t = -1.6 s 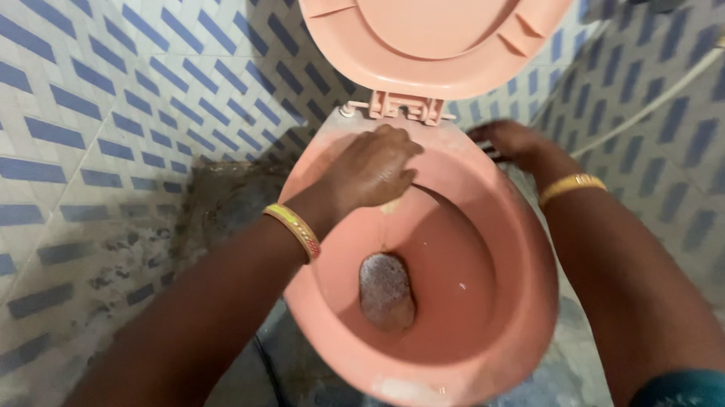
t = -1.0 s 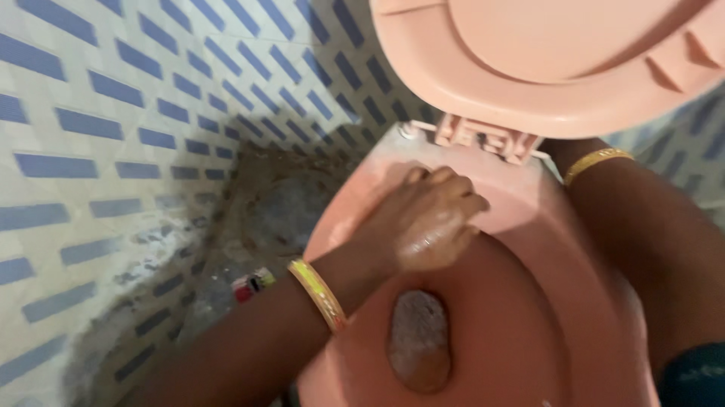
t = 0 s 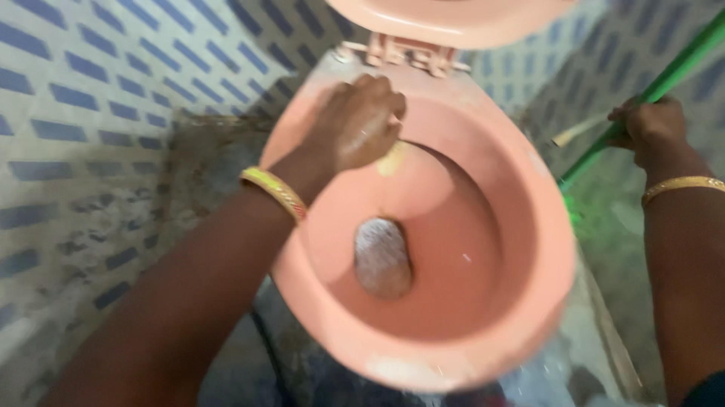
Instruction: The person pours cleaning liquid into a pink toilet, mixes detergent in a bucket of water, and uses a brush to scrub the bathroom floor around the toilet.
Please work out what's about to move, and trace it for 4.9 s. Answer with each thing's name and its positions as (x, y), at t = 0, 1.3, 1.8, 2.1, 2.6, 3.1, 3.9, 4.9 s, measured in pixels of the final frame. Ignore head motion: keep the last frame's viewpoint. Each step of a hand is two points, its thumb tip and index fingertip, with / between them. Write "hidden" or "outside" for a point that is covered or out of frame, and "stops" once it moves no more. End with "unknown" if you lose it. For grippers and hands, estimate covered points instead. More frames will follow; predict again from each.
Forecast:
green long-handled broom: (643, 102) (607, 397) (604, 380) (602, 370) (599, 353) (525, 337) outside (106, 405)
toilet brush with yellow-green and red bristles: (267, 345) (267, 345) (267, 345) (267, 345) (267, 345) (267, 345) (213, 344) (274, 372)
right hand: (624, 106)/(622, 109) (625, 399)/(600, 363) outside outside outside/(624, 405) outside (275, 363)/(267, 347) (313, 302)/(310, 306)

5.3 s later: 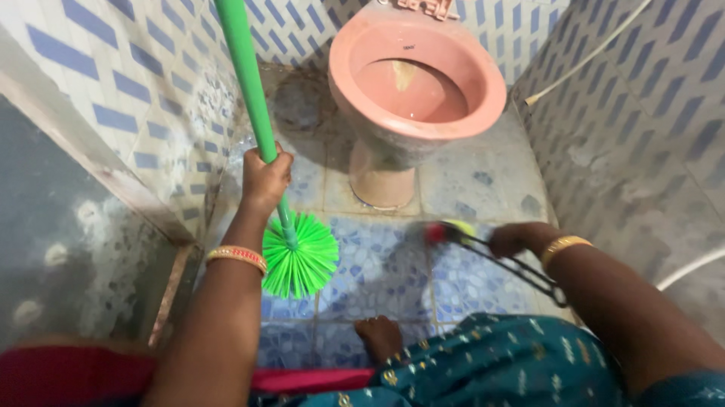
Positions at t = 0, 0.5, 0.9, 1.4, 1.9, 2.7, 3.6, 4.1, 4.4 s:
green long-handled broom: (268, 153) (266, 151) (249, 165) (228, 137) (229, 160) (404, 182) (399, 183) (328, 169) (311, 131)
toilet brush with yellow-green and red bristles: (487, 249) (542, 285) stops
left hand: (288, 157)/(282, 167) (288, 148)/(283, 157) (263, 104)/(245, 122) (246, 136)/(229, 143) (251, 128)/(233, 143) (416, 170)/(413, 176) (419, 189)/(401, 196) (368, 119)/(350, 118) (317, 141)/(309, 140)
right hand: (496, 256)/(501, 255) (520, 237)/(528, 220) (242, 208)/(256, 201) (204, 189)/(208, 180) (213, 211)/(223, 209) (419, 240)/(433, 235) (434, 241)/(439, 234) (305, 217)/(304, 208) (243, 197)/(248, 189)

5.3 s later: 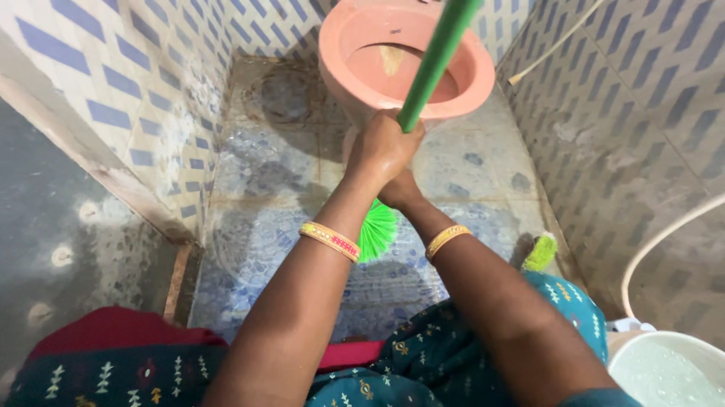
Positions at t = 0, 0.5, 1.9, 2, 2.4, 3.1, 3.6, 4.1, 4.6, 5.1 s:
green long-handled broom: (408, 122) (470, 157) outside outside outside outside outside outside outside (659, 180)
left hand: (418, 121)/(412, 128) (483, 162)/(461, 161) outside outside outside outside outside outside outside (697, 202)/(674, 178)
right hand: (357, 176)/(362, 161) (419, 181)/(420, 169) unknown

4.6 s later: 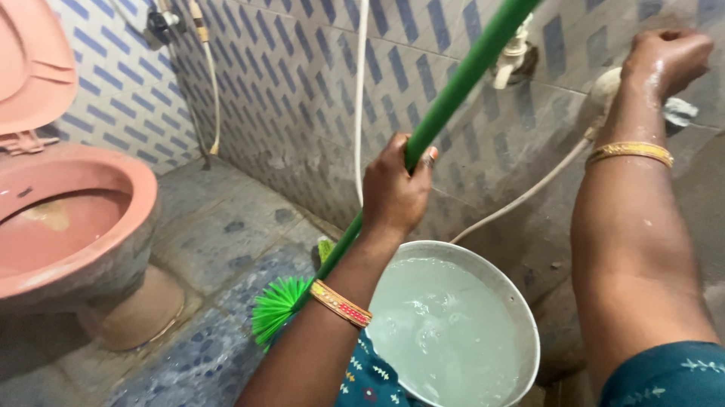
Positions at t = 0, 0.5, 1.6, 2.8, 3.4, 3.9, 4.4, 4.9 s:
green long-handled broom: (415, 153) (298, 191) outside outside (138, 315) outside outside (143, 310)
left hand: (433, 148)/(422, 148) (305, 199)/(286, 192) outside outside (97, 319)/(88, 322) outside outside (98, 320)/(97, 329)
right hand: (658, 35)/(674, 35) (298, 252)/(289, 242) outside outside (203, 327)/(210, 317) outside outside (224, 326)/(225, 320)

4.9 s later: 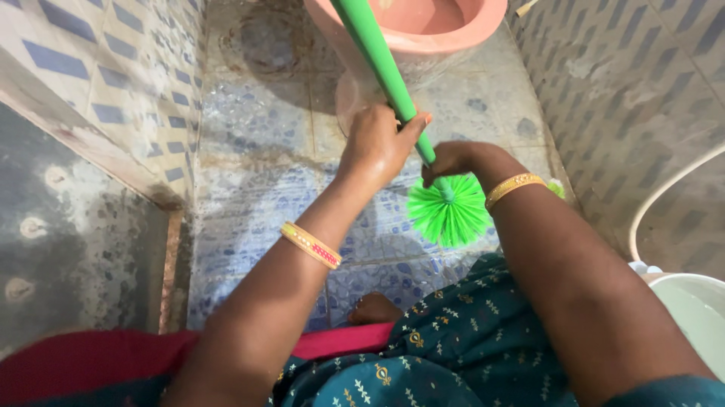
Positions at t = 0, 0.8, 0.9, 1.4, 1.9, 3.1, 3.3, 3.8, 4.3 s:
green long-handled broom: (412, 124) (341, 117) (313, 130) (306, 114) (384, 147) (190, 144) (192, 137) (190, 138) (262, 121)
left hand: (430, 112)/(414, 117) (338, 135)/(326, 113) (314, 143)/(304, 131) (322, 125)/(303, 131) (412, 159)/(405, 160) (197, 150)/(178, 152) (199, 150)/(173, 140) (197, 152)/(177, 147) (264, 133)/(253, 136)
right hand: (428, 185)/(428, 180) (283, 182)/(275, 168) (257, 190)/(248, 177) (300, 182)/(295, 172) (410, 197)/(413, 180) (197, 214)/(201, 203) (197, 202)/(200, 191) (199, 204)/(197, 190) (265, 193)/(265, 180)

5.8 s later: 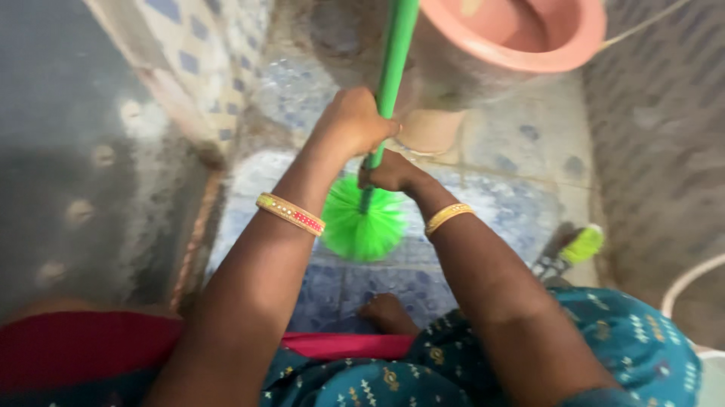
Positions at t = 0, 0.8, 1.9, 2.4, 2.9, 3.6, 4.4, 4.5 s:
green long-handled broom: (384, 115) (407, 121) (455, 137) (387, 76) (375, 74) (467, 126) (454, 131) (466, 142)
left hand: (394, 127)/(377, 126) (410, 143)/(399, 121) (476, 148)/(458, 141) (409, 85)/(389, 73) (387, 83)/(369, 83) (483, 137)/(468, 128) (468, 152)/(449, 136) (454, 163)/(446, 149)
right hand: (364, 184)/(363, 179) (352, 193)/(352, 185) (442, 191)/(457, 177) (323, 135)/(320, 124) (299, 141)/(302, 127) (403, 144)/(404, 138) (384, 195)/(397, 183) (359, 198)/(366, 185)

